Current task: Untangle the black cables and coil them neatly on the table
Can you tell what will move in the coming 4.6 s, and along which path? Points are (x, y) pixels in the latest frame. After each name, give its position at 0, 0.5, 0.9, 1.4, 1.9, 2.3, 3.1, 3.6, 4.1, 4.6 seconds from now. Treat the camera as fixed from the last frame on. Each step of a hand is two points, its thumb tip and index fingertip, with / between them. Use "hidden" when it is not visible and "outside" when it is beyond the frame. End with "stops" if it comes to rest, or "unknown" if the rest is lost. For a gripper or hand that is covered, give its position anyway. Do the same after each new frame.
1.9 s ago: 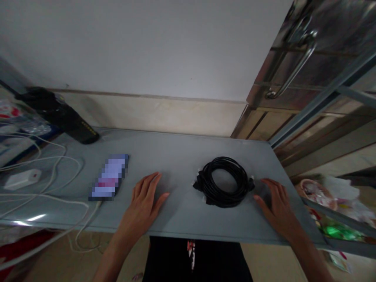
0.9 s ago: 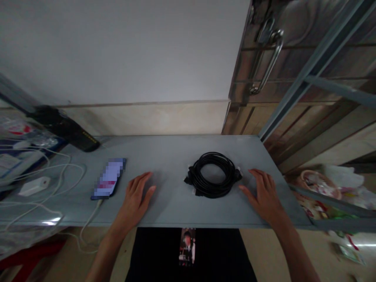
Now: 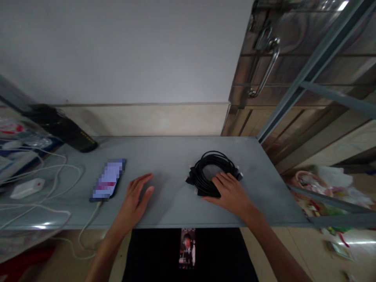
black HDMI cable: hidden hidden hidden (220, 144) (265, 109) (203, 124) (175, 167) (176, 156) (177, 156) (181, 140)
left hand: (153, 189)/(154, 177) (154, 189)/(153, 177) (154, 188)/(153, 177) (155, 188)/(152, 177) (156, 189)/(153, 176) (175, 201)/(168, 175) (179, 202)/(189, 200) (166, 143)/(172, 150) (160, 146)/(168, 143) (142, 146)/(145, 142)
right hand: (201, 200)/(210, 185) (209, 174)/(219, 167) (208, 161)/(215, 160) (222, 149)/(222, 154) (304, 101)/(273, 122) (273, 96)/(233, 133) (176, 169)/(178, 177) (184, 157)/(181, 166) (185, 155)/(179, 158) (246, 131)/(231, 139)

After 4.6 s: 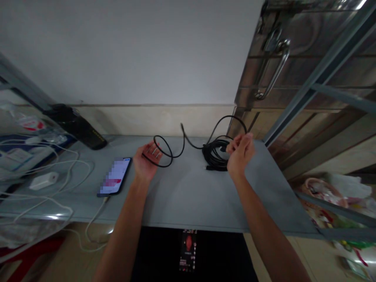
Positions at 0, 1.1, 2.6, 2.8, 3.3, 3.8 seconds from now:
black HDMI cable: (186, 141) (181, 151) (181, 172) (181, 171) (181, 177) (181, 177)
left hand: (148, 146)/(151, 142) (156, 142)/(169, 141) (179, 153)/(180, 157) (181, 159)/(179, 152) (178, 153)/(175, 152) (154, 143)/(157, 145)
right hand: (251, 133)/(236, 141) (195, 159)/(190, 157) (172, 187)/(183, 188) (175, 185)/(188, 193) (182, 173)/(187, 178) (217, 148)/(212, 159)

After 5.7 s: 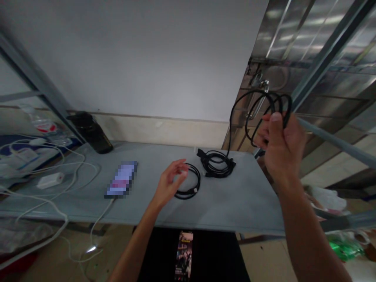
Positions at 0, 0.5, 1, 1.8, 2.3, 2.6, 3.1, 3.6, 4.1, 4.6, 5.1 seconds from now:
black HDMI cable: hidden (212, 173) (192, 197) (195, 197) (191, 201) (195, 195) (206, 198) (198, 190) (177, 201) (177, 202) (187, 201)
left hand: (187, 171)/(186, 160) (186, 193)/(193, 183) (177, 201)/(181, 195) (203, 228)/(204, 208) (173, 205)/(175, 195) (140, 200)/(148, 193) (107, 207)/(119, 195) (139, 198)/(145, 184) (166, 200)/(170, 189) (176, 205)/(179, 192) (171, 197)/(180, 190)

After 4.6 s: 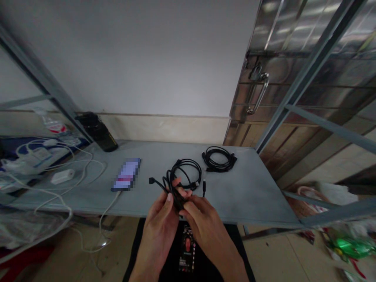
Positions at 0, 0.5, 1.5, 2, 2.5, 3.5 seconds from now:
black HDMI cable: (175, 191) (185, 191) (187, 173) stops
black HDMI cable: hidden hidden hidden (219, 159) (234, 148) (225, 173)
left hand: (175, 194)/(178, 183) (169, 185)/(179, 181) (186, 180)/(187, 177) (192, 191)/(191, 185) (189, 185)/(188, 176) (197, 213)/(208, 210)
right hand: (182, 211)/(178, 208) (174, 225)/(181, 213) (188, 183)/(190, 178) (217, 167)/(217, 168) (243, 142)/(239, 148) (259, 170)/(248, 177)

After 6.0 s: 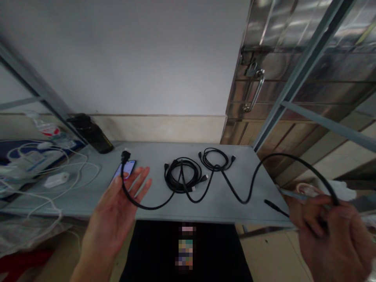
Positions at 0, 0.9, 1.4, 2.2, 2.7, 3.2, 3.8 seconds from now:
black HDMI cable: (207, 186) (194, 187) (193, 181) (181, 175) (182, 175) (181, 174) (181, 171)
left hand: (122, 175)/(128, 175) (191, 176)/(198, 178) (177, 166)/(174, 177) (172, 174)/(166, 163) (187, 190)/(185, 184) (188, 191)/(184, 184) (187, 189)/(184, 174)
right hand: (329, 202)/(310, 208) (208, 207)/(201, 205) (187, 204)/(187, 204) (180, 196)/(184, 184) (198, 171)/(202, 158) (205, 168)/(209, 167) (212, 160)/(214, 162)

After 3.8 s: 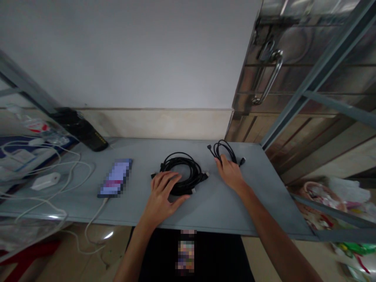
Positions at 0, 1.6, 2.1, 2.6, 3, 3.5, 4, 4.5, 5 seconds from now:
black HDMI cable: (224, 154) (211, 216) (213, 223) (211, 217) (183, 225) (184, 201) (177, 171) (181, 172) (204, 172)
left hand: (187, 195)/(183, 178) (94, 225)/(115, 199) (84, 196)/(90, 184) (132, 198)/(141, 190) (174, 206)/(186, 198) (170, 179)/(186, 176) (167, 166)/(166, 161) (169, 171)/(169, 159) (192, 167)/(191, 156)
right hand: (215, 160)/(218, 162) (340, 218)/(327, 236) unknown

